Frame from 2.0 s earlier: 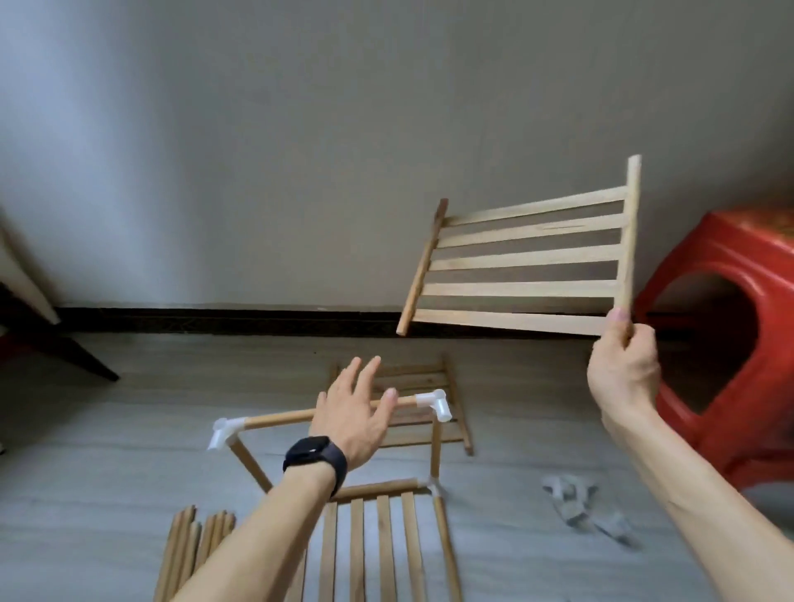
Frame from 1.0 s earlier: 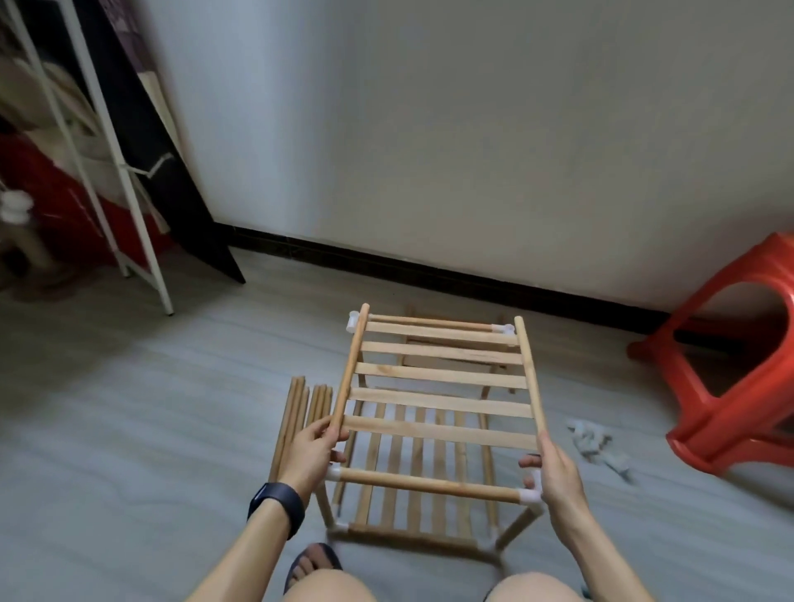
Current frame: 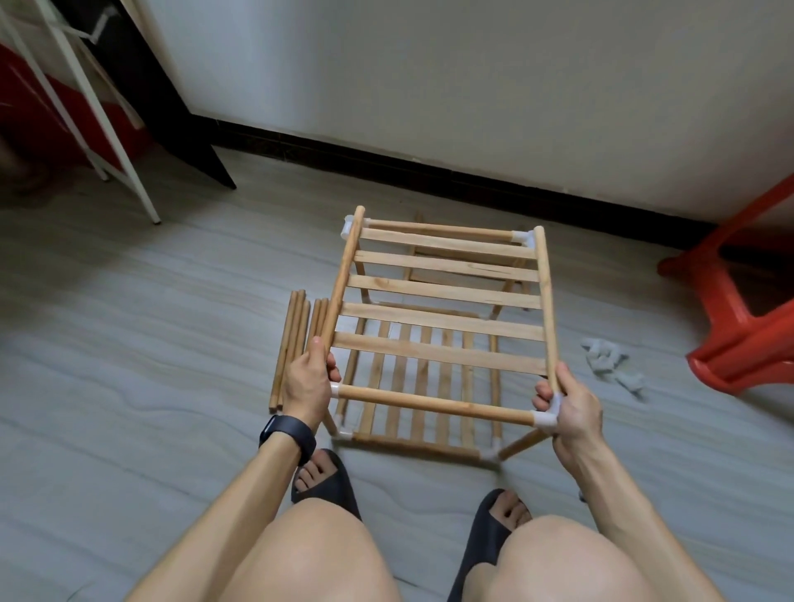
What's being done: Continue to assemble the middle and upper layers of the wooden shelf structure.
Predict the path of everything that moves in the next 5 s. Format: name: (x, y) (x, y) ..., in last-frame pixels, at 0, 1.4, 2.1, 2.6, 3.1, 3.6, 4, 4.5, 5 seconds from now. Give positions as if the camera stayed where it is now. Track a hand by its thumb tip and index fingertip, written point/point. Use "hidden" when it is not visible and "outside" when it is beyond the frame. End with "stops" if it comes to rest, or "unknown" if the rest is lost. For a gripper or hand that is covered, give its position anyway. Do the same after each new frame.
slatted wooden shelf panel: (444, 293) (447, 298) (447, 298) (442, 303) (460, 316) (494, 316) (483, 314) (479, 328) (468, 333)
wooden shelf frame with white connectors: (428, 372) (425, 368) (426, 367) (423, 368) (444, 373) (458, 365) (452, 361) (444, 373) (436, 379)
left hand: (317, 334)/(338, 364) (389, 367)/(365, 354) (393, 367)/(376, 339) (388, 368)/(363, 362) (385, 367)/(384, 340) (382, 306)/(383, 283) (385, 359)/(384, 331) (392, 286)/(391, 259) (346, 311)/(340, 351)
right hand: (560, 364)/(544, 369) (509, 424)/(506, 368) (488, 388)/(503, 361) (497, 377)/(502, 375) (548, 372)/(546, 364) (532, 392)/(607, 380) (560, 324)/(580, 308) (476, 417)/(479, 411) (557, 394)/(563, 405)

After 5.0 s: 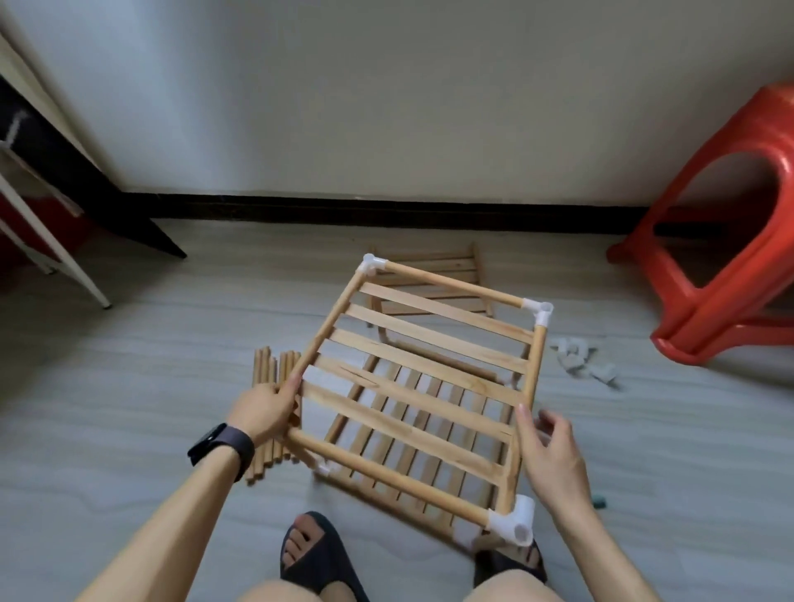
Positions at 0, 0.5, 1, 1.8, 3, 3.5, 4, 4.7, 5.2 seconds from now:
slatted wooden shelf panel: (422, 365) (405, 340) (404, 330) (405, 327) (402, 329) (402, 329) (397, 331) (399, 330) (391, 335)
wooden shelf frame with white connectors: (416, 410) (407, 404) (407, 395) (407, 397) (406, 395) (404, 395) (401, 396) stops
left hand: (296, 368)/(298, 410) (288, 387)/(299, 413) (290, 388)/(307, 405) (289, 384)/(302, 419) (289, 393)/(305, 429) (287, 401)/(306, 418) (357, 455)/(325, 382) (320, 423)/(331, 384) (344, 440)/(332, 398)
right hand: (516, 410)/(529, 417) (507, 402)/(508, 441) (517, 377)/(516, 397) (524, 373)/(510, 403) (525, 384)/(511, 407) (522, 370)/(520, 396) (448, 426)/(479, 369) (483, 415)/(474, 378) (478, 416)/(459, 372)

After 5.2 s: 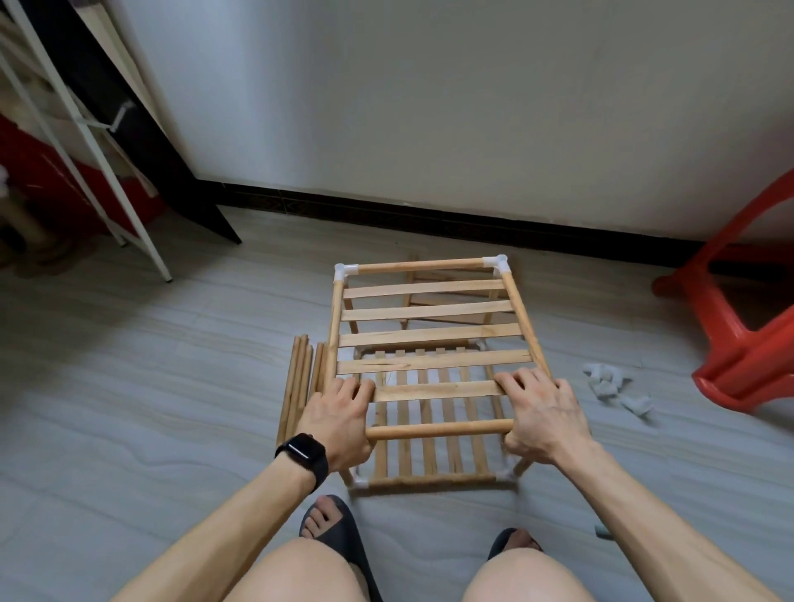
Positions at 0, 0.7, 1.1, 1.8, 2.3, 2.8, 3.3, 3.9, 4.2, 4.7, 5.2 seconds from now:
slatted wooden shelf panel: (431, 335) (451, 364) (450, 364) (454, 355) stops
wooden shelf frame with white connectors: (428, 397) (445, 410) (446, 411) (450, 394) stops
wooden dowel rod: hidden hidden (317, 379) (317, 379) (317, 379) (317, 379) (317, 375) (387, 252) (429, 205) (378, 202) (356, 205)
left hand: (378, 426)/(371, 386) (338, 362)/(335, 379) (351, 386)/(349, 384) (409, 389)/(406, 346) (411, 381)/(404, 337) (305, 417)/(291, 408) (321, 428)/(324, 433) (359, 303)/(358, 302) (411, 339)/(396, 296) (408, 330)/(398, 295) (405, 333)/(397, 298)
right hand: (508, 424)/(494, 379) (537, 406)/(571, 363) (553, 397)/(563, 385) (482, 396)/(495, 347) (447, 394)/(458, 347) (369, 360)/(374, 321) (367, 359)/(373, 321) (390, 188)/(388, 221) (470, 131)/(434, 179) (383, 140)/(381, 190) (347, 143)/(358, 190)

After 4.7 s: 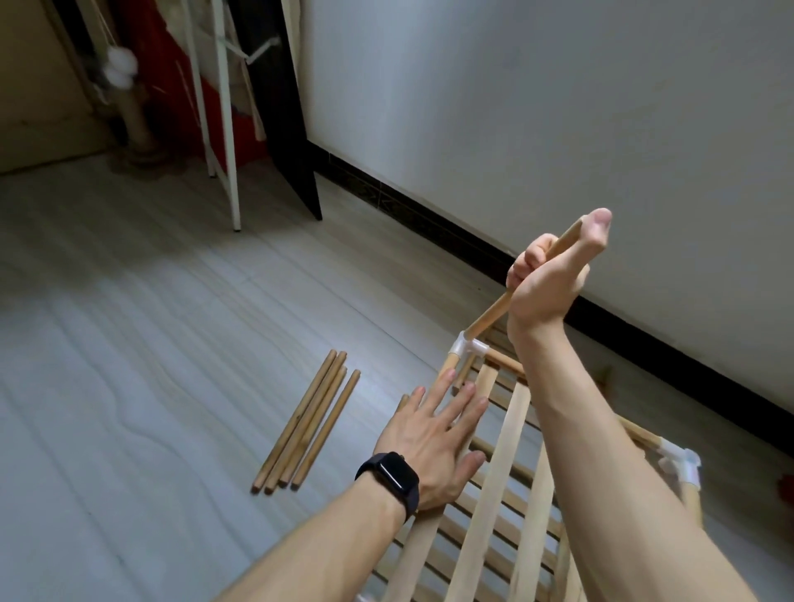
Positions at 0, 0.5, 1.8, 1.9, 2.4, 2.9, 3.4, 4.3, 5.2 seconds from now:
wooden dowel rod: (531, 279) (497, 269) (497, 276) stops
wooden dowel rod: (401, 406) (401, 406) (401, 406) (401, 406) (376, 427) (464, 316) outside outside (793, 419)
left hand: (481, 445)/(485, 390) (477, 447)/(482, 392) (361, 445)/(348, 426) (364, 456)/(351, 437) (361, 459)/(359, 451) (409, 366)/(417, 346) (620, 550)/(630, 473) (630, 561)/(614, 475) (588, 512)/(580, 449)
right hand: (595, 208)/(545, 268) (534, 190)/(510, 252) (469, 423)/(484, 384) (466, 423)/(482, 383) (468, 424)/(483, 386) (494, 376)/(501, 369) outside outside (622, 505)/(635, 454)

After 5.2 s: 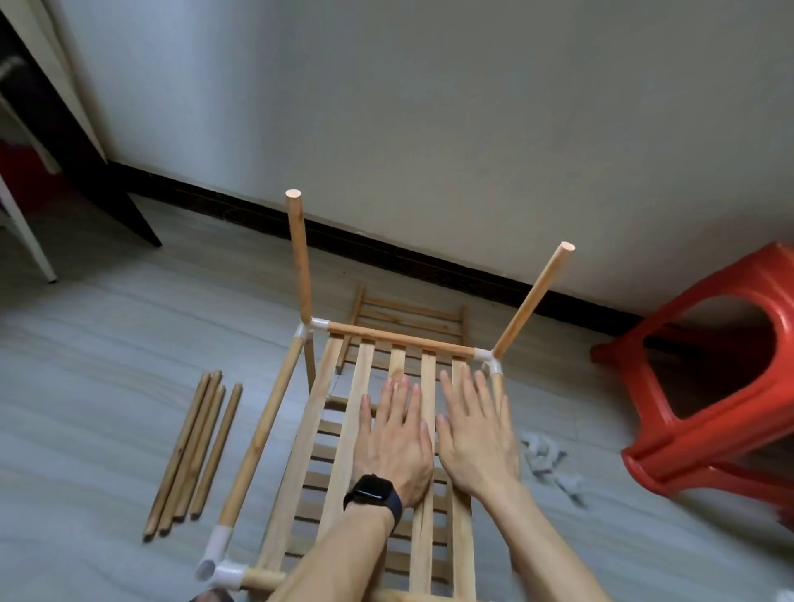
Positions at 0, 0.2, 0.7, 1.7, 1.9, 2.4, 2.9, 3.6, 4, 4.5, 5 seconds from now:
wooden dowel rod: (217, 449) (217, 449) (217, 449) (237, 435) (221, 390) (422, 377) outside outside outside outside outside
left hand: (422, 421)/(413, 376) (421, 421)/(415, 384) (194, 413)/(194, 397) (219, 485)/(222, 480) (196, 449)/(197, 433) (314, 433)/(340, 411) (486, 556)/(484, 487) (481, 559)/(483, 492) (475, 557)/(476, 489) (413, 517)/(430, 446) (138, 474)/(146, 421)
right hand: (445, 406)/(451, 365) (433, 421)/(436, 377) (299, 412)/(315, 365) (292, 426)/(307, 377) (292, 430)/(308, 378) (557, 323)/(471, 348) outside outside (686, 599)/outside (672, 597)/(618, 521) (296, 467)/(308, 412)

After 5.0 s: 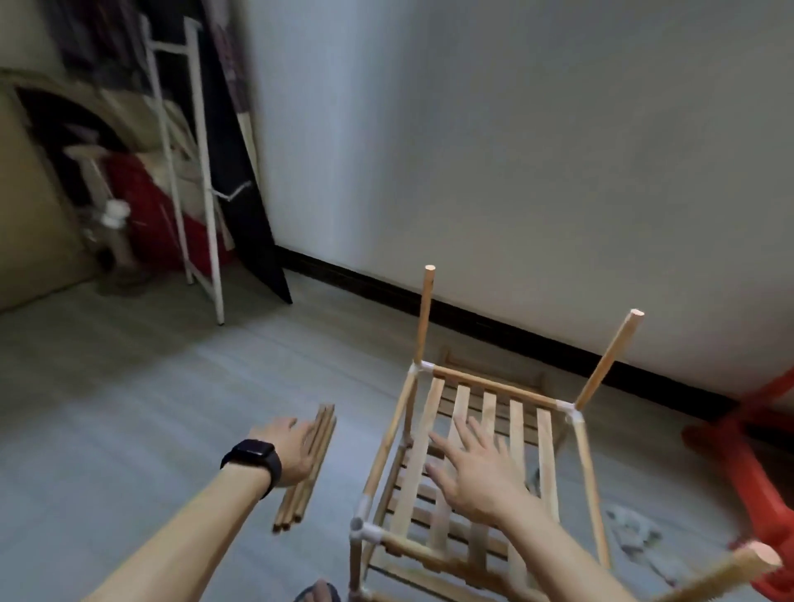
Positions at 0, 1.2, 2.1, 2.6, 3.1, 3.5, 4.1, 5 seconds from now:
wooden dowel rod: (713, 581) (713, 581) (713, 581) (713, 581) (713, 581) (713, 581) (713, 581) (666, 572)
wooden dowel rod: (316, 469) (339, 476) (304, 450) (345, 470) (373, 473) (374, 472) (373, 487) (346, 465)
left hand: (314, 448)/(316, 416) (338, 524)/(335, 513) (358, 520)/(361, 510) (367, 533)/(367, 513) (377, 416)/(356, 461) (375, 408)/(366, 451) (380, 405)/(371, 459) (348, 382)/(344, 431)
right hand: (427, 456)/(431, 422) (406, 454)/(415, 420) (410, 456)/(421, 420) (411, 457)/(422, 421) (409, 461)/(421, 423) (410, 463)/(418, 428) (704, 466)/(688, 444) (697, 477)/(668, 532)

